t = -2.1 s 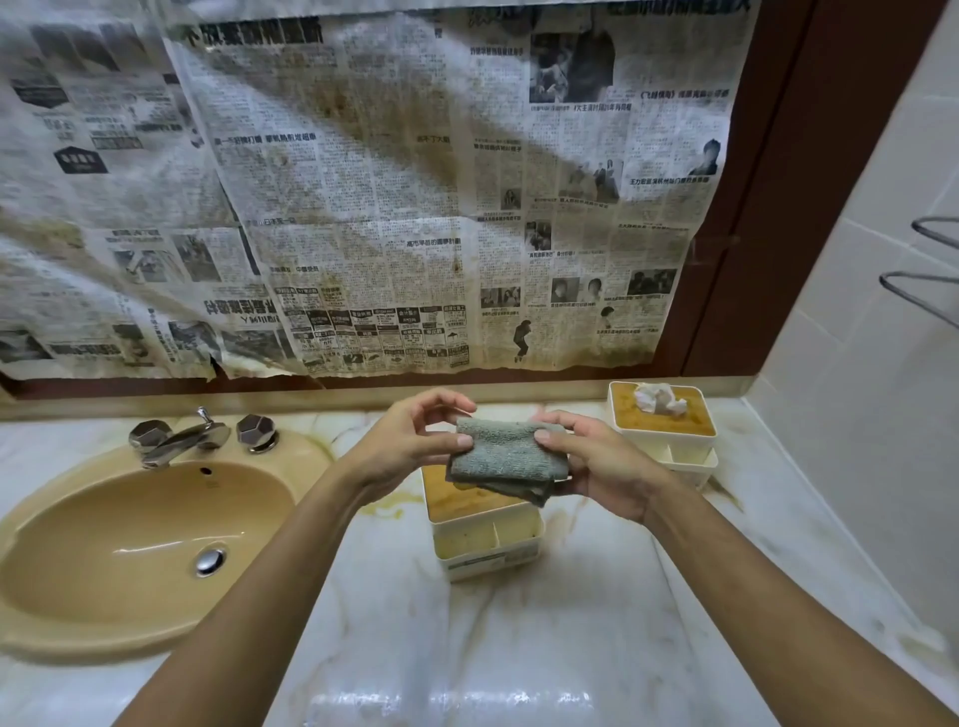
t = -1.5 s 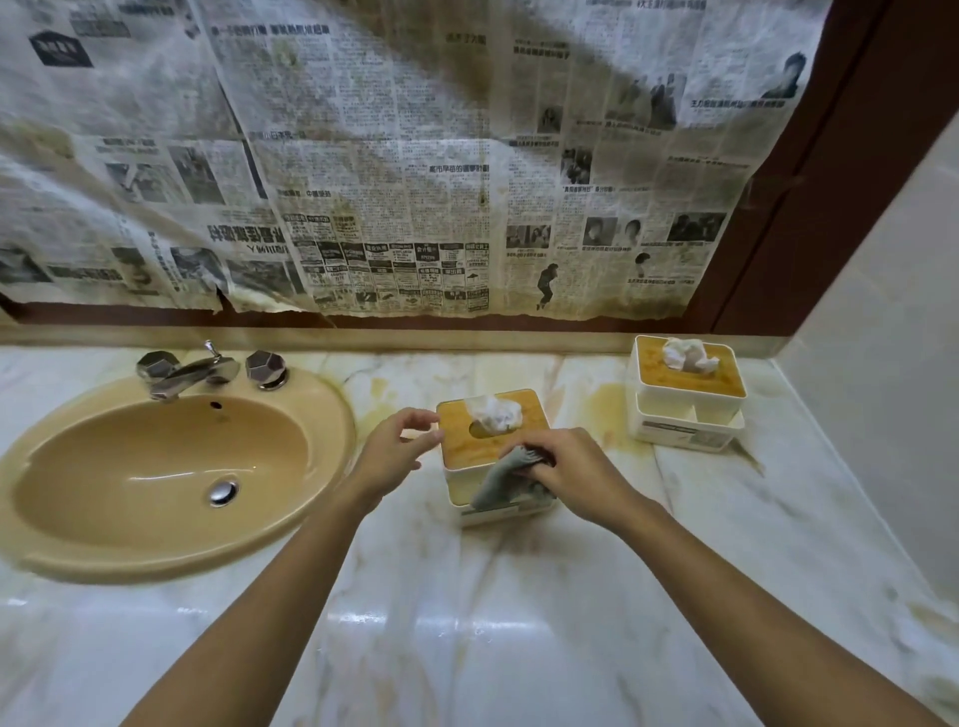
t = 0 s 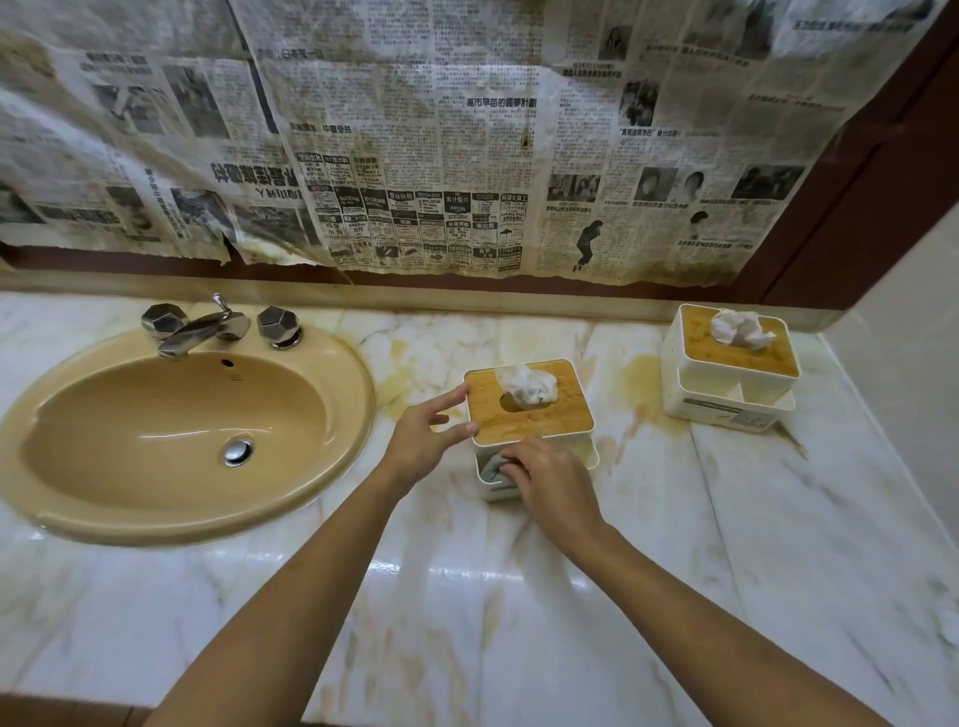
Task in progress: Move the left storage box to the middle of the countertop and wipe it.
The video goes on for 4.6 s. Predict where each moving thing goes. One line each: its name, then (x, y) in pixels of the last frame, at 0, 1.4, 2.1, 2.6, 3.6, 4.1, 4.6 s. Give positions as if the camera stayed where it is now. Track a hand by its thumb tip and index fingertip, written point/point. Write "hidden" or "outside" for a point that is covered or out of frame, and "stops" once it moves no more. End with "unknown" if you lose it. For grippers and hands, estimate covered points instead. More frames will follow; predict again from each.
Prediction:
gray-green cleaning cloth: (496, 471) (556, 442) (570, 452) (564, 460) (560, 447) (563, 448) (609, 399)
right hand: (507, 468)/(504, 466) (573, 401)/(575, 393) (586, 449)/(563, 433) (576, 463)/(565, 446) (575, 437)/(575, 433) (568, 437)/(571, 432) (626, 365)/(621, 352)

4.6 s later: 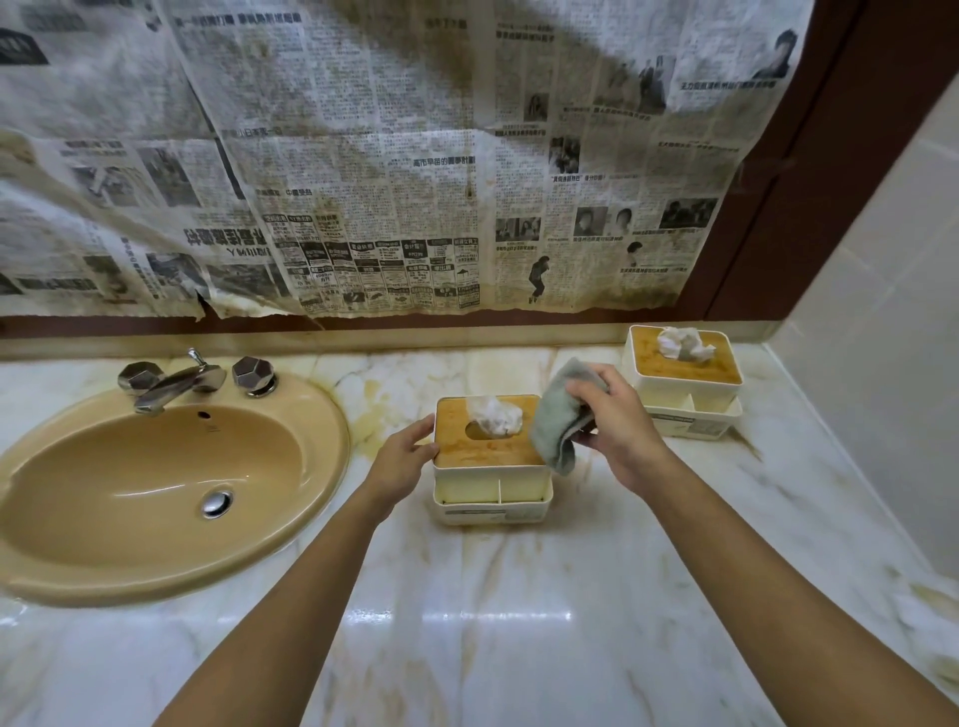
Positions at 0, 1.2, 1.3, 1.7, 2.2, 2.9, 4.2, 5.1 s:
gray-green cleaning cloth: (560, 417) (528, 435) (529, 419) (526, 455) (527, 458) (556, 453) (566, 467) (512, 491)
left hand: (433, 446)/(445, 415) (430, 428)/(439, 412) (431, 427)/(438, 411) (428, 427)/(438, 409) (427, 426)/(440, 407) (464, 478)/(449, 405) (482, 434)/(470, 448) (448, 436)/(455, 425)
right hand: (572, 384)/(567, 373) (532, 410)/(538, 387) (534, 395)/(539, 367) (534, 435)/(539, 401) (531, 439)/(546, 405) (556, 417)/(548, 421) (564, 427)/(568, 423) (513, 459)/(516, 445)

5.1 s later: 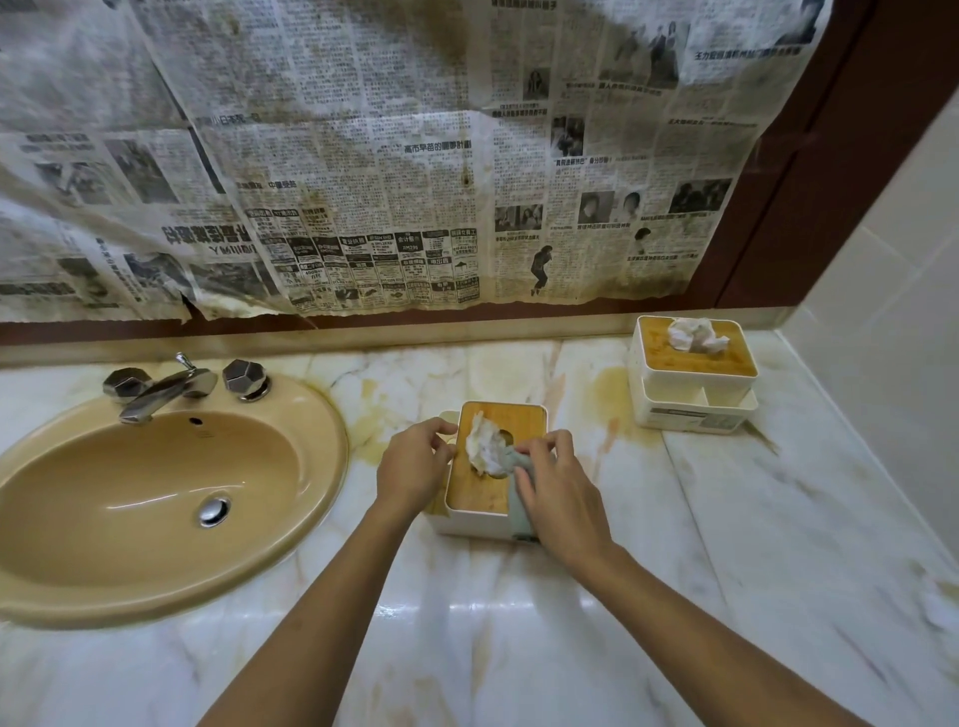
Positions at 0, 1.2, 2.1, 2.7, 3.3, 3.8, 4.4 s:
gray-green cleaning cloth: (520, 498) (557, 448) (566, 485) (551, 492) (535, 457) (536, 450) (539, 460)
white storage box with wooden tissue lid: (491, 468) (496, 477) (494, 485) (494, 488) (499, 476) stops
left hand: (451, 441)/(458, 428) (495, 441)/(474, 431) (501, 458)/(495, 436) (472, 438)/(479, 444) (483, 528)/(443, 431) (476, 521)/(453, 422) (478, 519)/(452, 418)
right hand: (520, 464)/(523, 449) (552, 409)/(551, 406) (564, 441)/(559, 437) (547, 450)/(541, 443) (527, 423)/(532, 412) (529, 416)/(532, 405) (529, 427)/(532, 422)

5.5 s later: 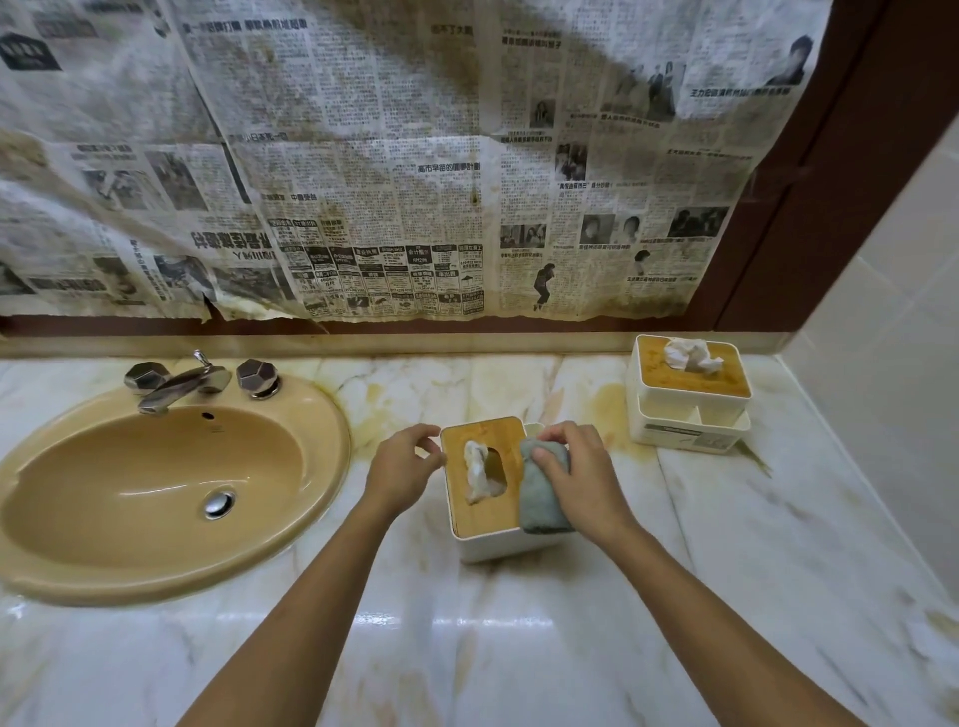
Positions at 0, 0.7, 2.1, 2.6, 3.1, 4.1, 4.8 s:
gray-green cleaning cloth: (541, 489) (514, 453) (516, 508) (566, 467) (587, 483) (528, 429) (487, 415)
white storage box with wooden tissue lid: (498, 489) (499, 486) (495, 486) (502, 487) (498, 488) (504, 519) (504, 519)
left hand: (441, 453)/(440, 435) (446, 445)/(448, 419) (446, 444)/(449, 420) (472, 516)/(446, 439) (444, 464)/(428, 467) (501, 410)/(506, 386) (481, 391)/(482, 376)
right hand: (540, 452)/(539, 442) (512, 438)/(524, 403) (526, 505)/(512, 494) (561, 440)/(542, 430) (569, 448)/(553, 440) (537, 396)/(527, 383) (524, 375)/(510, 353)

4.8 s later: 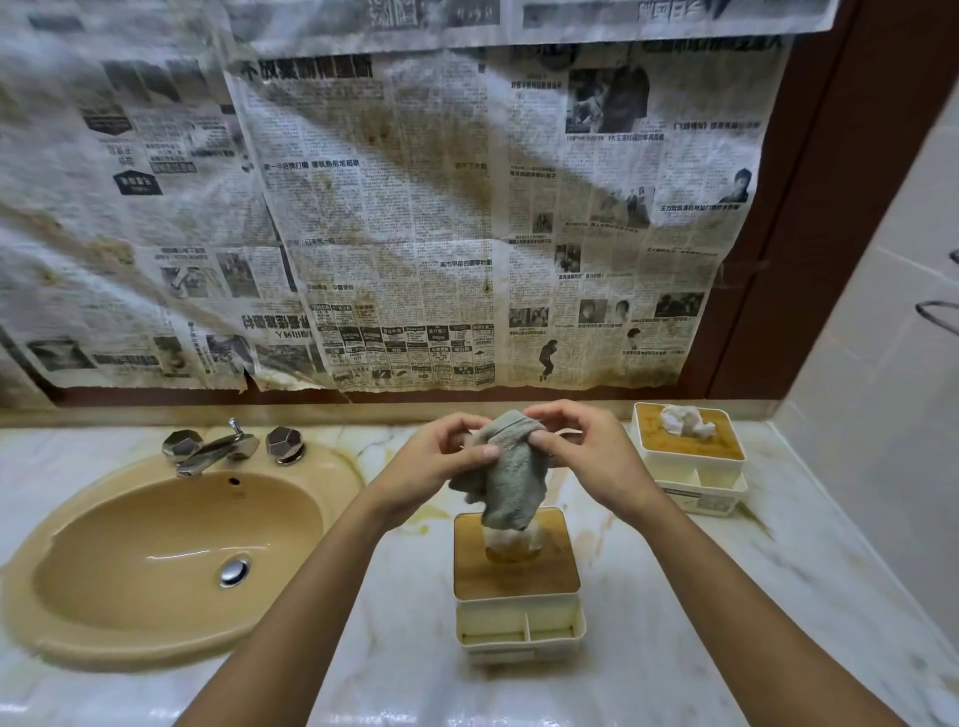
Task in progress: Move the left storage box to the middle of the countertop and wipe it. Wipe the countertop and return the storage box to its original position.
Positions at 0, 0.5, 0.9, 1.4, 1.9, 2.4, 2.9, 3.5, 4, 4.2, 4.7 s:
gray-green cleaning cloth: (505, 469) (425, 495) (387, 545) (408, 522) (420, 447) (401, 513) (394, 559) (393, 590) stops
white storage box with wooden tissue lid: (518, 582) (518, 582) (518, 582) (518, 582) (518, 582) (518, 582) (518, 582) (518, 582) (518, 582) (516, 577) (464, 459)
left hand: (499, 449)/(498, 437) (405, 468)/(403, 453) (358, 532)/(358, 525) (349, 487)/(348, 467) (346, 481)/(344, 458) (347, 480)/(343, 458) (350, 512)/(356, 488) (354, 521)/(367, 516) (447, 535)/(449, 546) (449, 549)/(455, 553) (397, 447)/(411, 442)
right hand: (535, 435)/(523, 417) (471, 457)/(456, 434) (430, 501)/(407, 499) (378, 526)/(411, 498) (399, 449)/(411, 426) (373, 526)/(378, 491) (373, 561)/(369, 528) (398, 540)/(380, 524) (562, 529)/(568, 503) (569, 550)/(565, 543) (516, 437)/(500, 440)

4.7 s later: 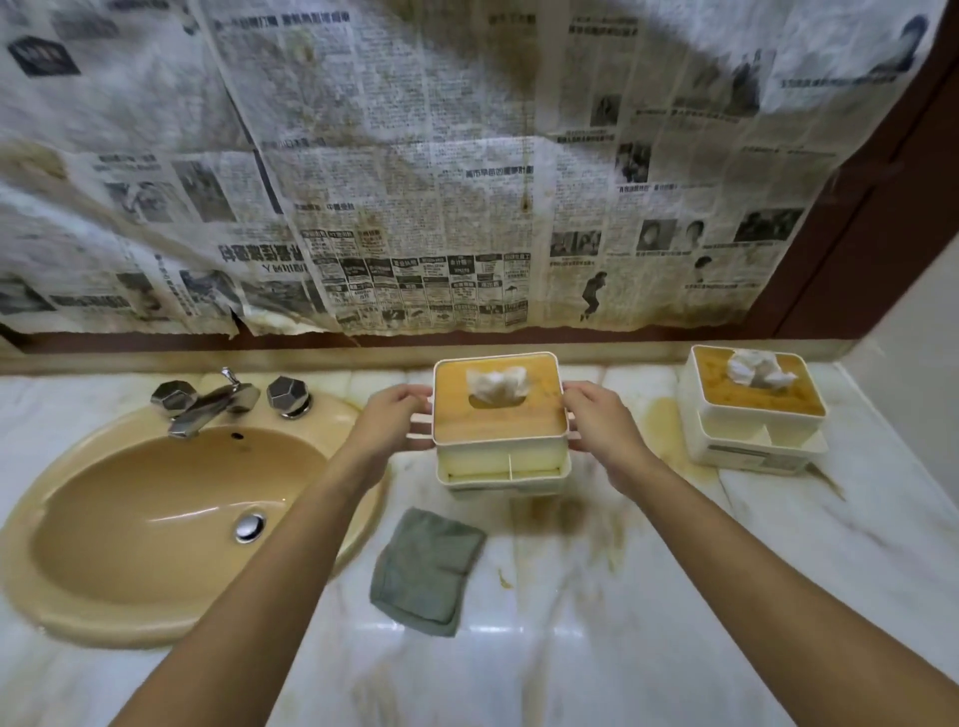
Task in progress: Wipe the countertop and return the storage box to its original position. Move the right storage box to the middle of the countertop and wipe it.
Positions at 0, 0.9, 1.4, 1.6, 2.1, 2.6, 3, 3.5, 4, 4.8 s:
white storage box with wooden tissue lid: (501, 420) (430, 390) stops
white storage box with wooden tissue lid: (752, 406) (752, 406) (752, 406) (752, 406) (752, 406) (744, 406) (746, 386) (648, 438) (614, 517) (614, 529)
left hand: (421, 407)/(436, 400) (375, 379)/(381, 371) (365, 366)/(373, 364) (427, 365)/(436, 365) (677, 359)/(680, 365) (696, 376)/(709, 378) (689, 366)/(709, 367) (585, 420)/(594, 413) (534, 505)/(548, 496) (450, 527)/(454, 516)
right hand: (565, 397)/(543, 398) (474, 376)/(465, 369) (502, 372)/(490, 367) (563, 378)/(542, 376) (820, 362)/(809, 350) (829, 381)/(822, 394) (829, 367)/(825, 376) (732, 415)/(707, 427) (702, 494)/(680, 502) (676, 466)/(650, 464)

